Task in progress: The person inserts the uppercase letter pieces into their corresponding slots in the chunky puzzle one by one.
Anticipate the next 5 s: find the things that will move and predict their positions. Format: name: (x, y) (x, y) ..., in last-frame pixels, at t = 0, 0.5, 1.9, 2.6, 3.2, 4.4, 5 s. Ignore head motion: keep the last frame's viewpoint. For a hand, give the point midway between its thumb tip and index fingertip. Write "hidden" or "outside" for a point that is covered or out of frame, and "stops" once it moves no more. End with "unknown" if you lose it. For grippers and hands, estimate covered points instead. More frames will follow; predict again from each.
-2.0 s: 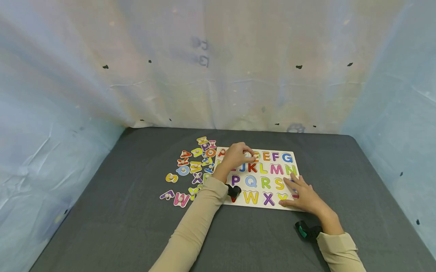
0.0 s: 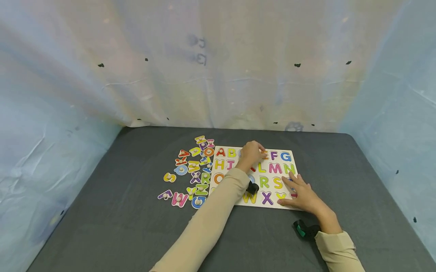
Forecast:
purple letter F piece: (165, 195) (165, 195) (165, 195) (165, 195) (168, 194) (190, 173) (217, 162)
left hand: (264, 153) (260, 153) (205, 178) (169, 190) (162, 197) (188, 176) (214, 166)

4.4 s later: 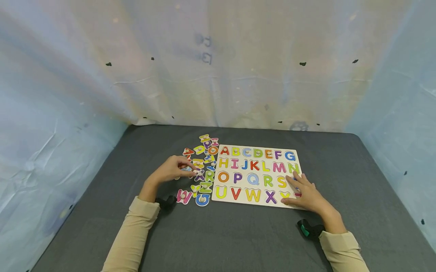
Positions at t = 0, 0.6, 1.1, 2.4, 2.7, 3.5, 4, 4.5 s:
purple letter F piece: (194, 171) (221, 161) (240, 159) (277, 154) stops
left hand: (193, 173) (218, 164) (240, 161) (277, 154) (278, 153) (278, 153) (277, 152) (261, 166)

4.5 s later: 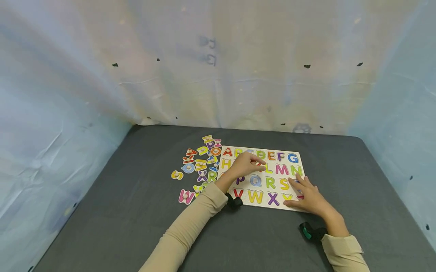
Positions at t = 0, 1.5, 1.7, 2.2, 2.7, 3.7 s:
left hand: (263, 167) (201, 202) stops

